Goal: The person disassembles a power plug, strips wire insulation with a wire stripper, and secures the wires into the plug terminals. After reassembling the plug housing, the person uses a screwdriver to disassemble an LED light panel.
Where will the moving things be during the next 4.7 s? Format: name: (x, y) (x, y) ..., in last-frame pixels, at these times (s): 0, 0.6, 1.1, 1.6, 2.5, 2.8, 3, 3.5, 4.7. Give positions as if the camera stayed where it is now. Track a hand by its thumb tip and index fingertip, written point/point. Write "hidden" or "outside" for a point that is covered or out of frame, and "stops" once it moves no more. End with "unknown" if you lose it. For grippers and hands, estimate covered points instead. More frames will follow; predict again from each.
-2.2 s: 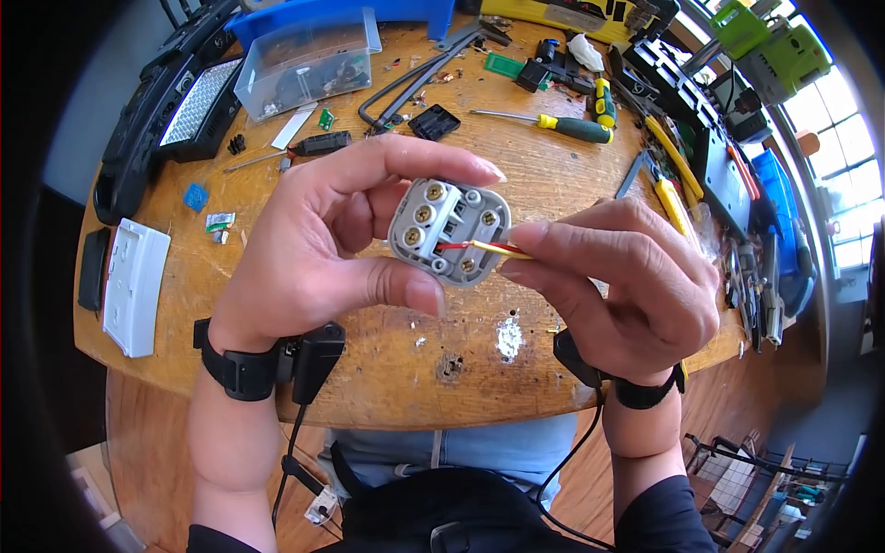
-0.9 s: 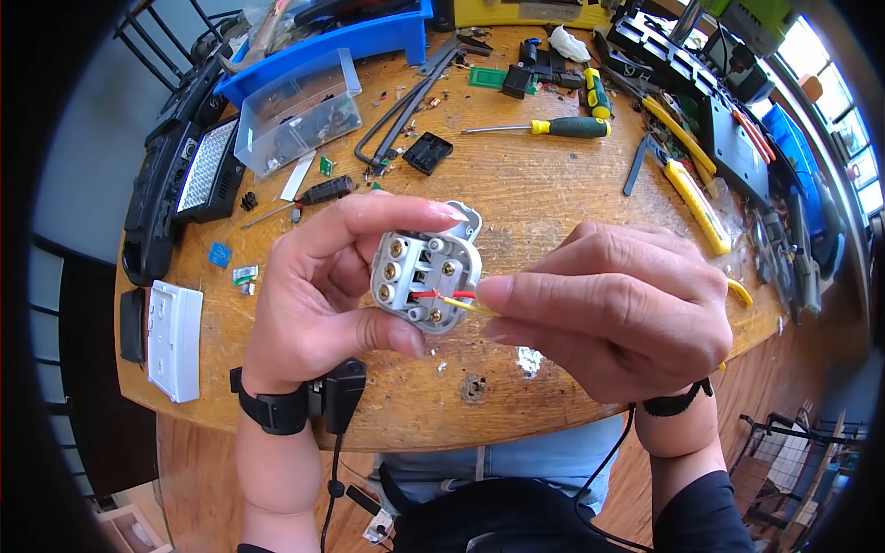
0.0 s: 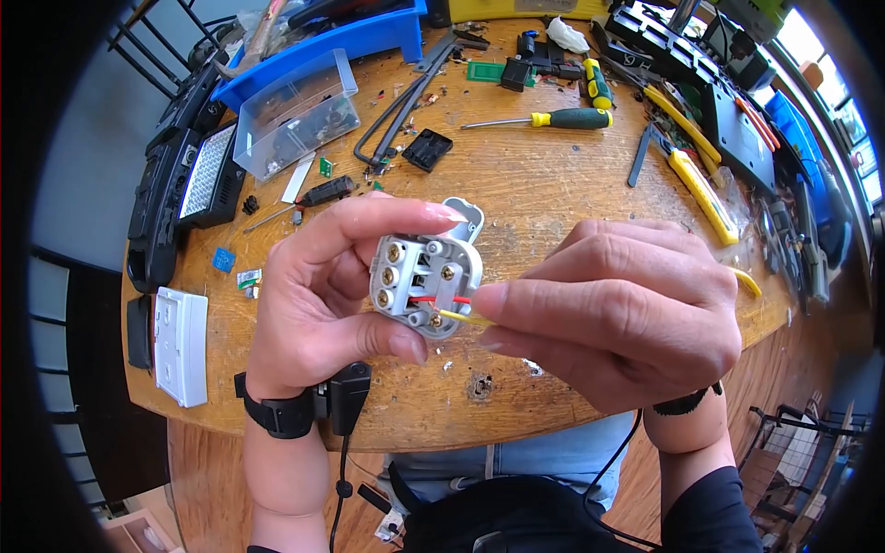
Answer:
grey power plug body: (425, 285) (416, 282) (401, 302) (408, 314) (426, 316) (426, 317) (427, 318) (418, 306) (396, 286)
short yellow wire: (473, 321) (497, 256) (508, 305) (487, 331) (483, 334) (482, 333) (481, 334) (480, 330) (468, 315)
short red wire: (463, 300) (481, 302) (468, 336) (474, 350) (484, 348) (483, 347) (485, 349) (479, 337) (460, 314)
left hand: (427, 383)/(432, 209) (421, 371)/(422, 214) (397, 430)/(419, 225) (406, 435)/(430, 236) (418, 415)/(450, 244) (415, 415)/(449, 242) (421, 437)/(448, 241) (416, 400)/(437, 230) (402, 377)/(406, 204)
right hand: (498, 338)/(498, 294) (554, 260)/(545, 209) (557, 294)/(557, 250) (542, 328)/(536, 278) (522, 332)/(536, 291) (528, 328)/(537, 290) (524, 328)/(537, 295) (546, 316)/(562, 287) (497, 361)/(497, 335)

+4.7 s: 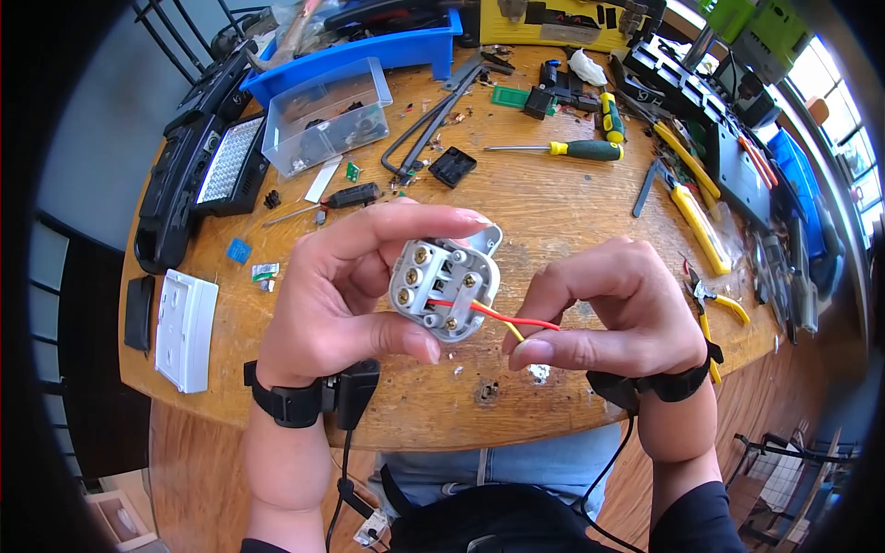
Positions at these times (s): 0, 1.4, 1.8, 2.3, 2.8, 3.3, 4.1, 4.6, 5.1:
grey power plug body: (444, 289) (461, 315) (461, 318) (459, 321) (460, 320) (452, 315) (460, 354) (462, 366) (458, 388)
short yellow wire: (501, 319) (499, 339) (500, 344) (499, 348) (487, 342) (476, 338) (486, 384) (480, 391) (468, 411)
short red wire: (498, 317) (508, 351) (507, 356) (506, 359) (507, 358) (497, 357) (498, 396) (496, 410) (477, 436)
green and yellow long screwdriver: (559, 148) (559, 148) (559, 148) (559, 148) (559, 148) (559, 148) (556, 147) outside (759, 147)
left hand: (438, 371)/(460, 219) (452, 421)/(439, 241) (448, 426)/(435, 250) (436, 418)/(456, 260) (448, 422)/(441, 251) (439, 407)/(453, 248) (432, 432)/(488, 293) (435, 438)/(489, 311) (418, 459)/(494, 337)
right hand: (525, 360)/(523, 339) (541, 357)/(557, 339) (537, 361)/(554, 343) (540, 374)/(554, 348) (556, 353)/(557, 330) (650, 142)/(624, 166) (600, 167)/(599, 141) unknown

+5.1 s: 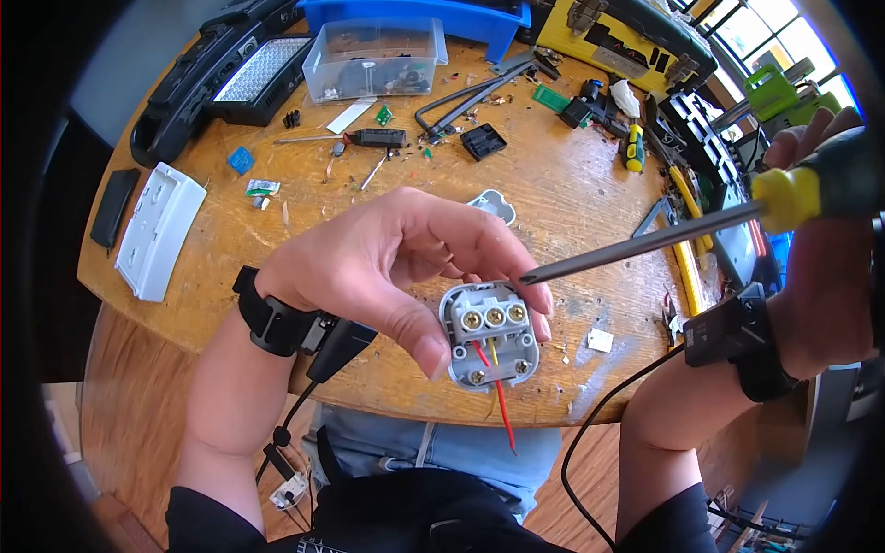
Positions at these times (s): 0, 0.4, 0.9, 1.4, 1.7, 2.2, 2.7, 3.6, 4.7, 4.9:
green and yellow long screwdriver: (783, 199) (750, 213) (729, 216) (719, 238) (702, 243) (682, 219) (667, 225) (689, 239) (679, 173) (692, 179)
left hand: (428, 409)/(532, 294) (426, 399)/(537, 285) (432, 403)/(536, 289) (433, 408)/(530, 301) (435, 404)/(528, 312) (441, 410)/(532, 316) (443, 411)/(530, 311) (459, 391)/(532, 301) (423, 373)/(532, 294) unknown

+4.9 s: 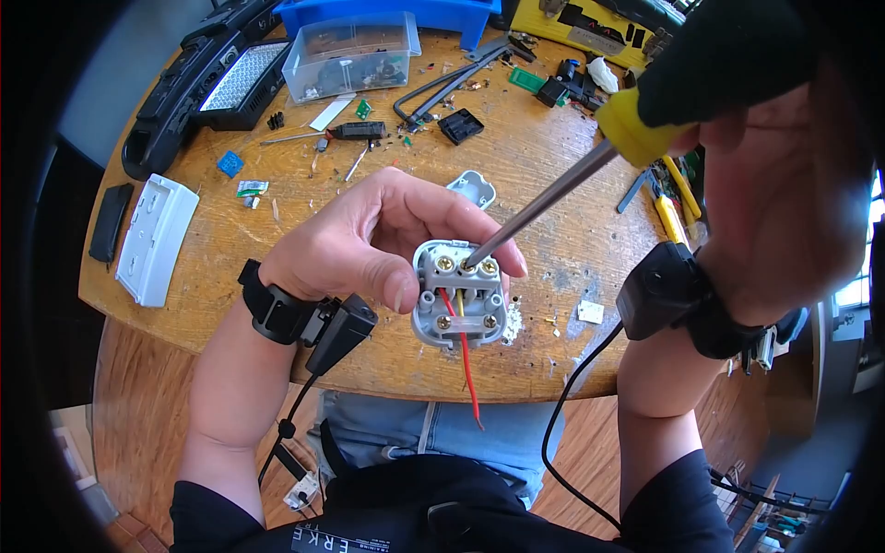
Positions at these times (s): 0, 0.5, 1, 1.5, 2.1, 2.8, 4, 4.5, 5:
grey power plug body: (459, 294) (459, 292) (460, 292) (460, 293) (461, 293) (468, 302) (351, 188) (348, 204) (349, 206)
short yellow wire: (462, 316) (462, 312) (463, 312) (463, 313) (466, 313) (472, 322) (369, 217) (366, 236) (403, 250)
short red wire: (466, 355) (466, 353) (468, 353) (467, 354) (469, 355) (476, 361) (397, 256) (390, 279) (390, 283)
green and yellow long screwdriver: (636, 124) (638, 140) (632, 132) (625, 140) (628, 138) (641, 156) (635, 252) (604, 284) (587, 293)

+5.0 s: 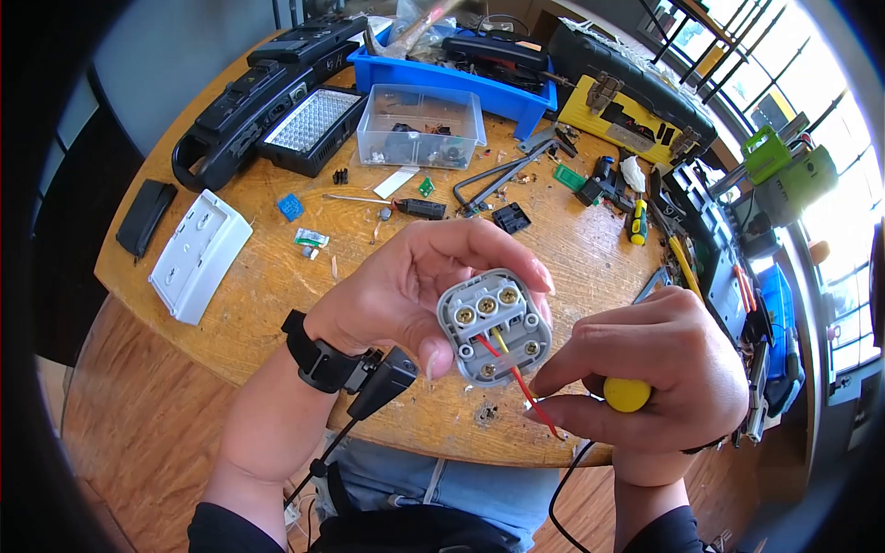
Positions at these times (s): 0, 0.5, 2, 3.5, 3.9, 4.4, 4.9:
grey power plug body: (494, 328) (495, 326) (500, 320) (531, 385) (531, 396) (533, 405) (537, 411)
short yellow wire: (506, 353) (507, 351) (512, 340) (536, 408) (536, 418) (537, 427) (539, 432)
short red wire: (521, 384) (524, 384) (531, 373) (538, 430) (537, 439) (538, 446) (540, 451)
green and yellow long screwdriver: (626, 393) (625, 396) (650, 437) (717, 288) (704, 306) (692, 321) (673, 323)
left hand: (424, 397)/(530, 275) (427, 396)/(533, 270) (430, 382)/(531, 259) (490, 430)/(573, 344) (490, 440)/(570, 361) (496, 450)/(568, 375) (506, 453)/(570, 386)
right hand: (550, 420)/(555, 392) (548, 410)/(564, 397) (571, 439)/(590, 425) (860, 249)/(809, 135) (860, 253)/(795, 127) (854, 249)/(789, 126) (839, 223)/(768, 99)

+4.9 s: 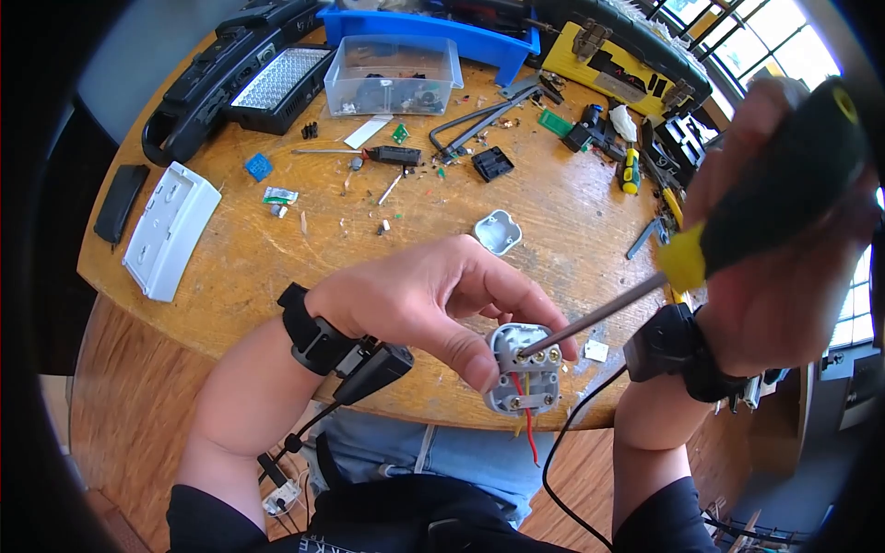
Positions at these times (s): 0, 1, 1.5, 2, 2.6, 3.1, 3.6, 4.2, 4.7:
grey power plug body: (523, 369) (528, 344) (530, 341) (533, 344) (532, 338) (531, 337) (465, 253) (468, 258) (474, 264)
short yellow wire: (526, 395) (533, 365) (535, 361) (537, 363) (536, 357) (535, 356) (495, 306) (496, 310) (494, 301)
short red wire: (528, 418) (536, 391) (541, 388) (540, 388) (539, 384) (538, 385) (513, 323) (514, 328) (511, 337)
green and yellow long screwdriver: (684, 260) (687, 228) (663, 202) (652, 213) (660, 192) (681, 191) (753, 296) (641, 396) (638, 400)
left hand: (485, 421)/(562, 340) (496, 381)/(553, 316) (500, 368)/(556, 315) (514, 372)/(557, 317) (507, 362)/(555, 314) (510, 353)/(556, 310) (366, 306)/(512, 183) (354, 318)/(513, 197) (369, 320)/(523, 207)

